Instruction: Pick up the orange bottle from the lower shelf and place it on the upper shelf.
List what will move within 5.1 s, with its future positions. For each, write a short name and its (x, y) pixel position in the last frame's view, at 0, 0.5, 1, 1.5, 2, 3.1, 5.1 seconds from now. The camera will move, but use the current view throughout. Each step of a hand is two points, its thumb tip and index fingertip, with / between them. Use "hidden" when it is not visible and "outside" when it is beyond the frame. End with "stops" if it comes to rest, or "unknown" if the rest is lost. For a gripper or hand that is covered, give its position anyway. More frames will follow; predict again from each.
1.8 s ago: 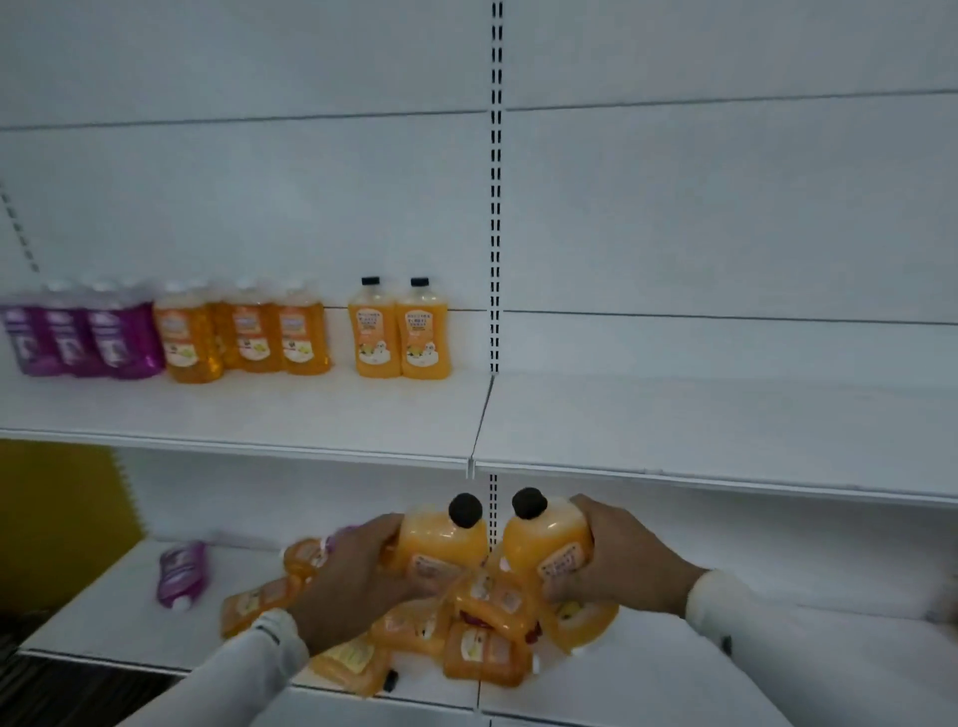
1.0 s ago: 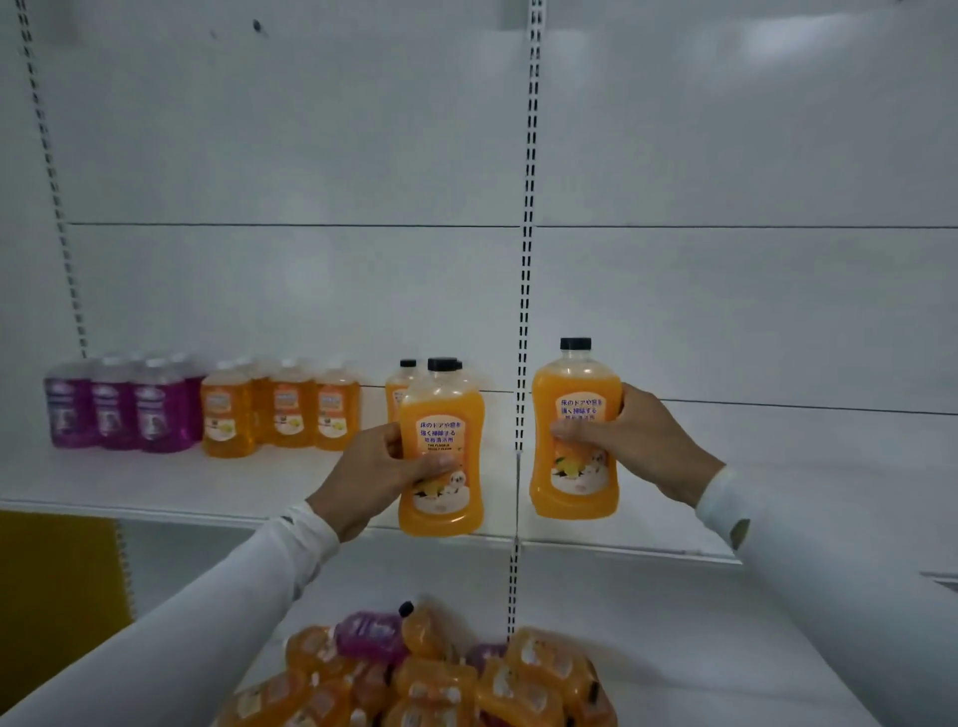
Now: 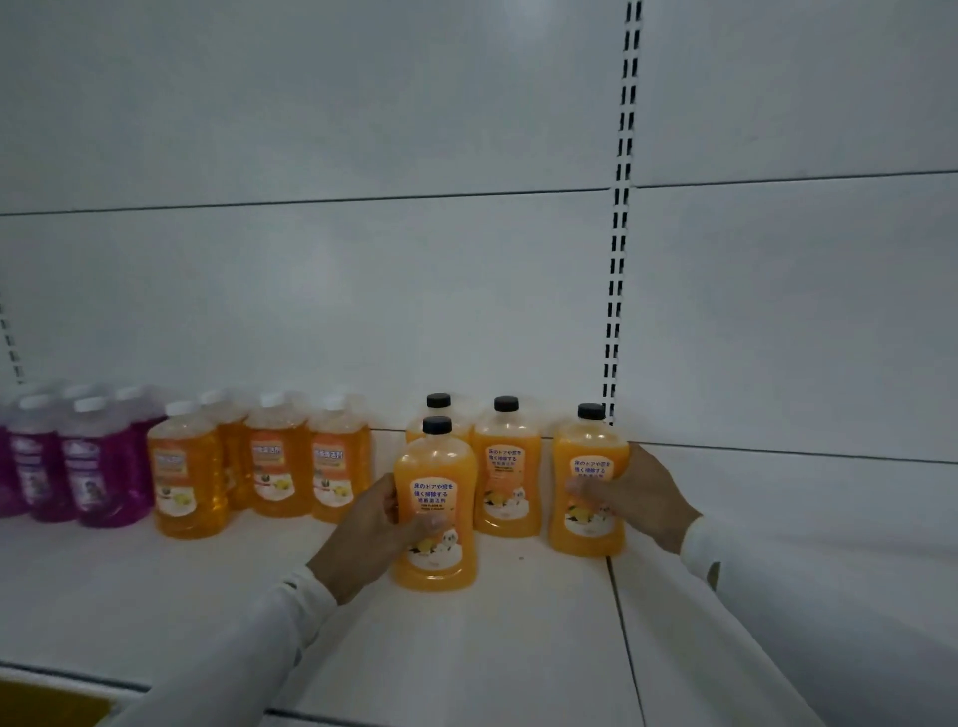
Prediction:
orange bottle with black cap: (436, 508) (446, 493) (443, 489) (445, 482) (418, 468) stops
orange bottle with black cap: (588, 484) (595, 478) (593, 477) (593, 472) (561, 458) stops
left hand: (448, 520)/(435, 484) (436, 503)/(422, 472) (439, 500)/(423, 470) (420, 530)/(398, 490) (518, 726)/(478, 625) outside unknown
right hand: (557, 486)/(576, 461) (546, 477)/(587, 451) (553, 473)/(594, 448) (564, 487)/(602, 460) (638, 680)/(649, 596) outside outside

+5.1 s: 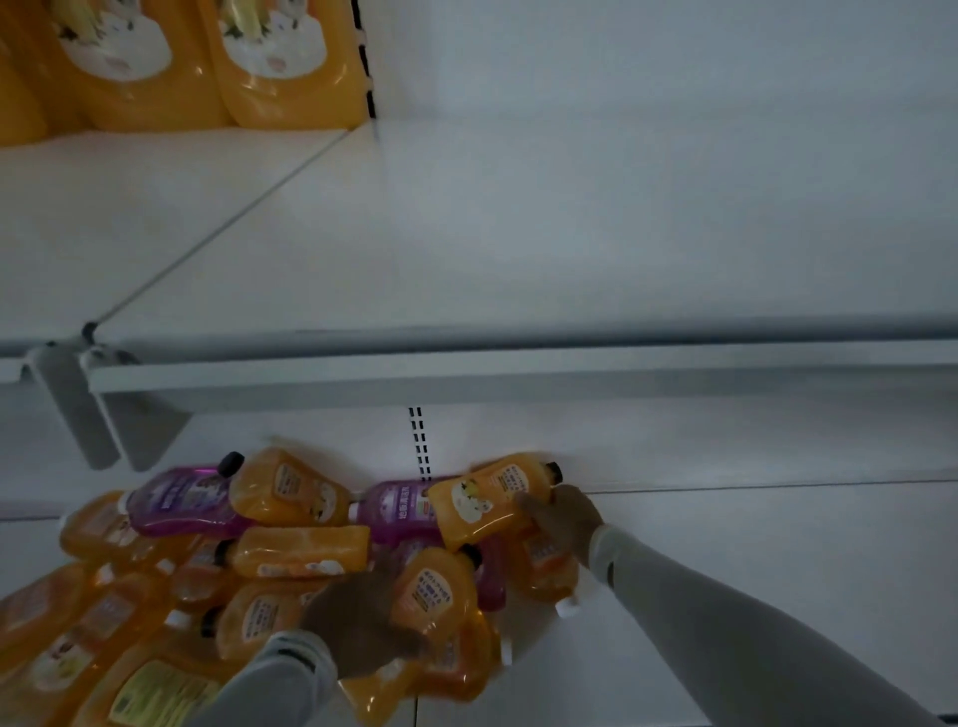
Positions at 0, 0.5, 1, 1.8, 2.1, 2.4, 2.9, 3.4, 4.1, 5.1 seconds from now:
orange bottle with black cap: hidden (406, 637) (372, 682) hidden hidden hidden outside outside outside outside
orange bottle with black cap: (491, 499) (486, 490) (499, 529) hidden hidden hidden outside outside outside outside
right hand: (513, 491)/(523, 505) (490, 488)/(507, 495) (500, 527)/(521, 501) unknown

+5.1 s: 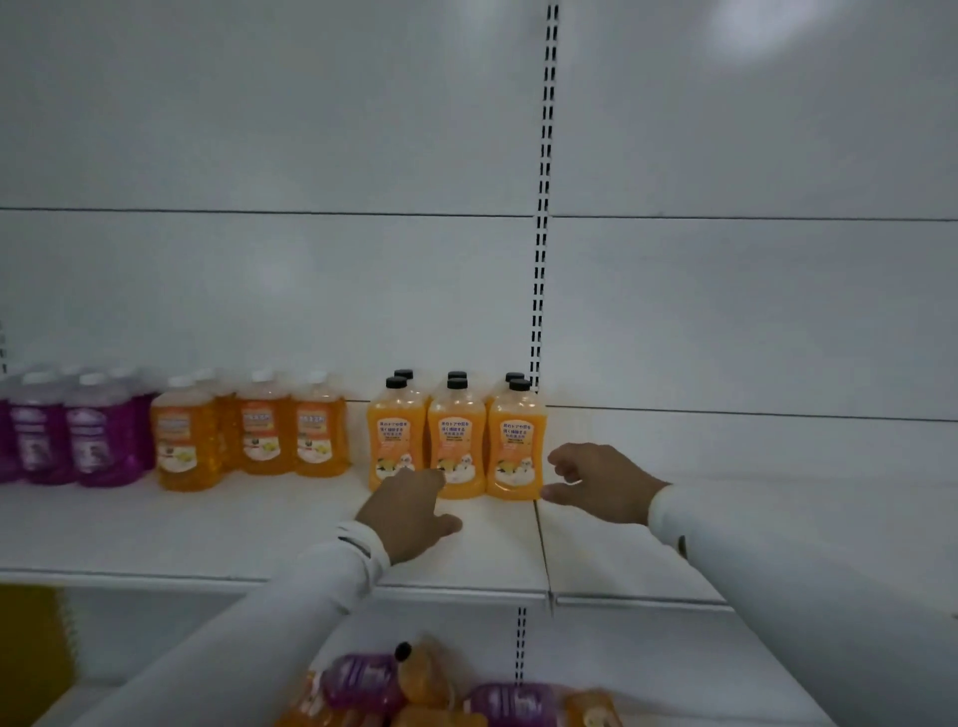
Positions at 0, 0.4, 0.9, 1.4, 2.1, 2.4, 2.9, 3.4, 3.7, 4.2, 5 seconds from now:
orange bottle with black cap: outside outside outside outside outside outside outside outside outside outside (411, 534)
orange bottle with black cap: (442, 718) (442, 718) (442, 718) (442, 718) (442, 718) outside outside (434, 708) (433, 717) (438, 714) (551, 479)
left hand: (462, 515)/(443, 487) (489, 719)/(464, 667) outside outside outside outside outside outside outside outside (415, 537)/(419, 501)
right hand: (539, 488)/(548, 459) (550, 682)/(540, 627) outside outside outside outside/(444, 707) outside/(442, 715) outside/(446, 699) outside/(440, 690) outside/(447, 686) (554, 493)/(539, 452)

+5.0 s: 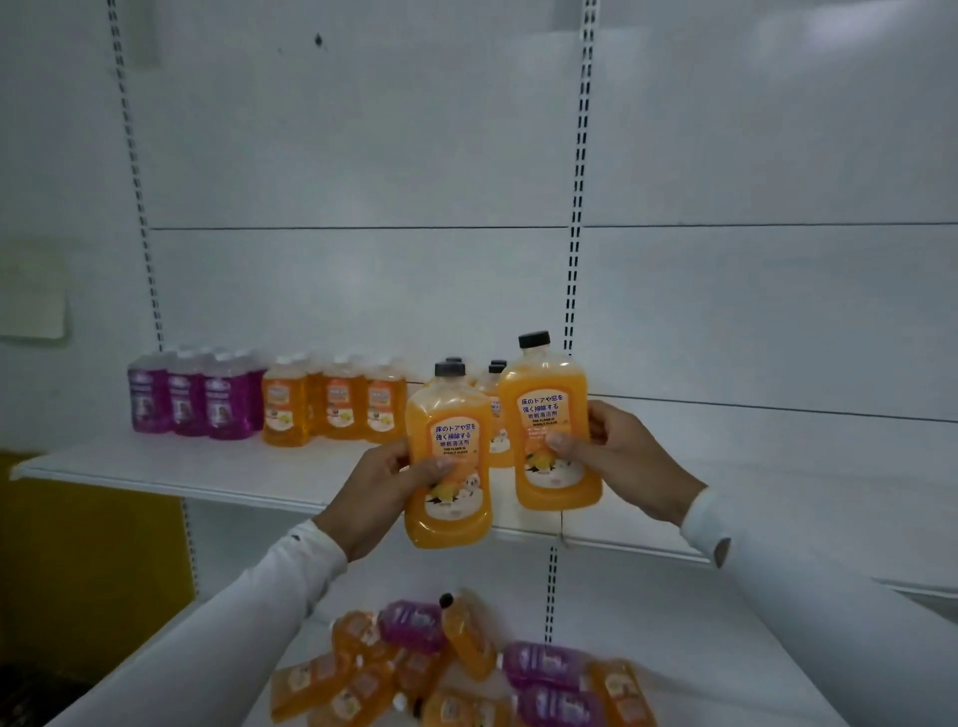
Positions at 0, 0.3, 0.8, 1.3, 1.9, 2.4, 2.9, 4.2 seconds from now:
orange bottle with black cap: (448, 460) (434, 444) (429, 448) (440, 438) (451, 433) (456, 433) (440, 415) (440, 415)
orange bottle with black cap: (549, 427) (538, 427) (526, 449) (504, 441) (506, 438) (510, 437) (498, 421) (498, 421)
left hand: (450, 459)/(455, 441) (427, 437)/(437, 420) (429, 435)/(433, 422) (436, 428)/(441, 416) (432, 424)/(433, 411) (417, 449)/(417, 429) (445, 510)/(439, 481) outside
right hand: (549, 435)/(545, 411) (527, 429)/(530, 408) (513, 443)/(520, 427) (489, 436)/(497, 418) (475, 434)/(495, 413) (487, 447)/(498, 436) (507, 516)/(515, 488) outside/(495, 716)

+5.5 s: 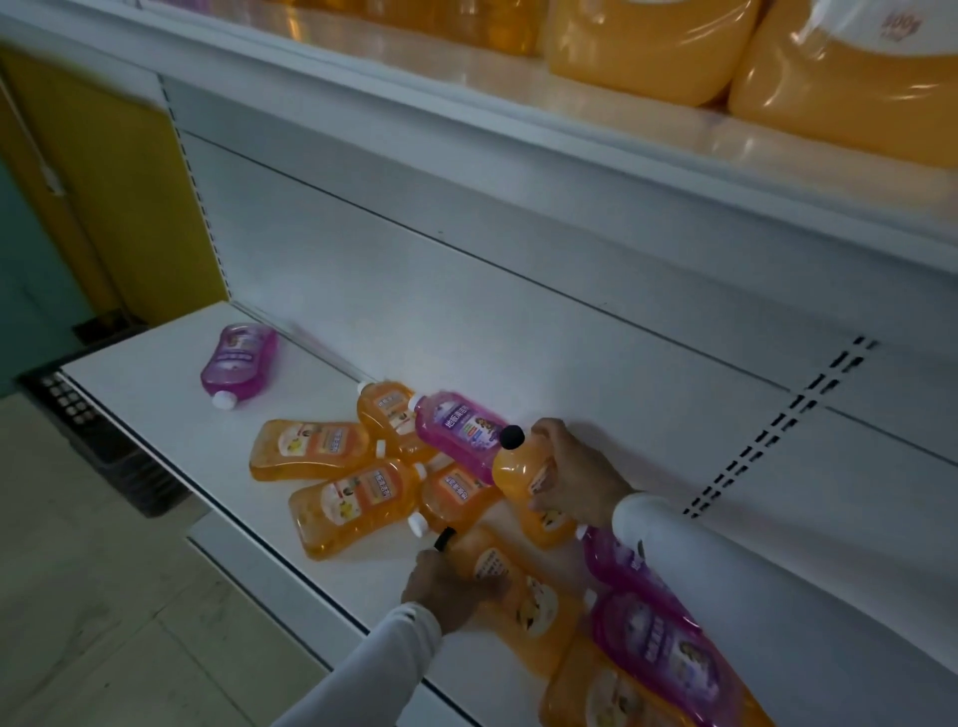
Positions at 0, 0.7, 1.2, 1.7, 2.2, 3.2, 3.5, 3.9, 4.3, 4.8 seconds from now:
orange bottle with black cap: (513, 594) (450, 599) outside hidden hidden outside outside outside outside outside
orange bottle with black cap: (533, 486) (543, 537) outside hidden hidden outside outside outside outside outside
left hand: (510, 579)/(470, 557) (483, 594)/(445, 519) unknown
right hand: (528, 502)/(531, 427) (523, 553)/(553, 490) unknown

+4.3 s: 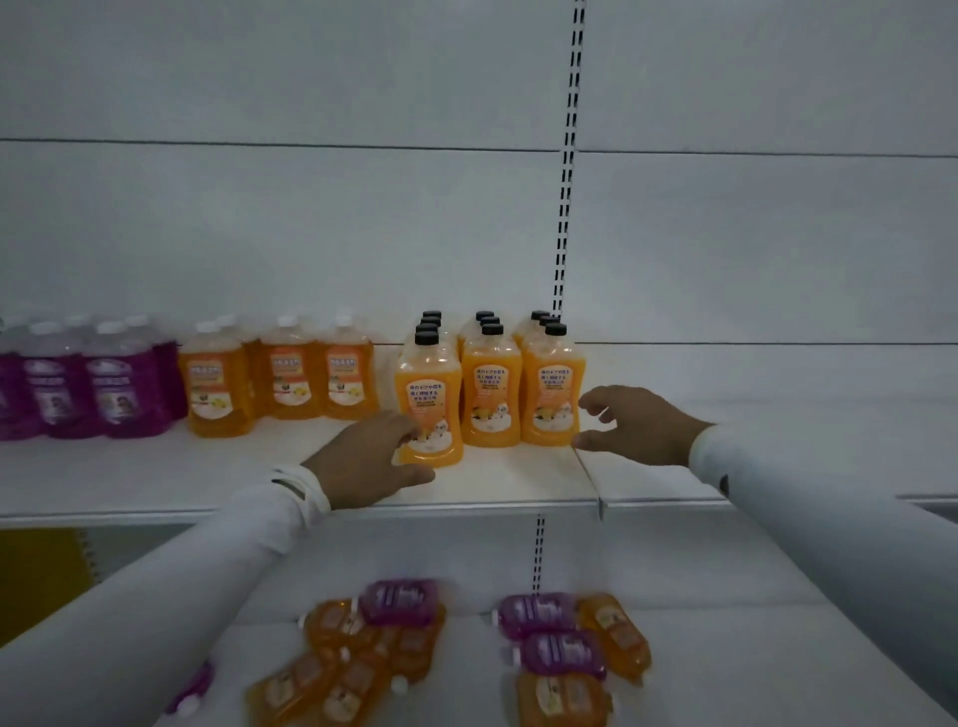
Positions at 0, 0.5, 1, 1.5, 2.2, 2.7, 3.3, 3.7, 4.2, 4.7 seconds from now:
orange bottle with white cap: (563, 700) (563, 700) (563, 700) (563, 700) (573, 703) (566, 712) outside outside outside (764, 572)
orange bottle with white cap: (615, 636) (615, 636) (615, 636) (615, 636) (617, 638) (619, 642) (631, 659) (664, 695) (681, 719) (880, 541)
left hand: (438, 464)/(427, 429) (589, 673)/(558, 619) outside/(567, 723) (571, 713)/(556, 692) outside/(571, 685) outside/(560, 696) (601, 719)/(566, 701) (616, 718)/outside outside (863, 599)/(773, 548)
right hand: (569, 438)/(578, 403) (678, 654)/(662, 597) outside/(659, 715) (663, 696)/(665, 682) (627, 627)/(601, 608) (629, 636)/(612, 610) (638, 651)/(623, 617) (647, 679)/(654, 675) (679, 714)/(670, 686) (909, 551)/(882, 520)

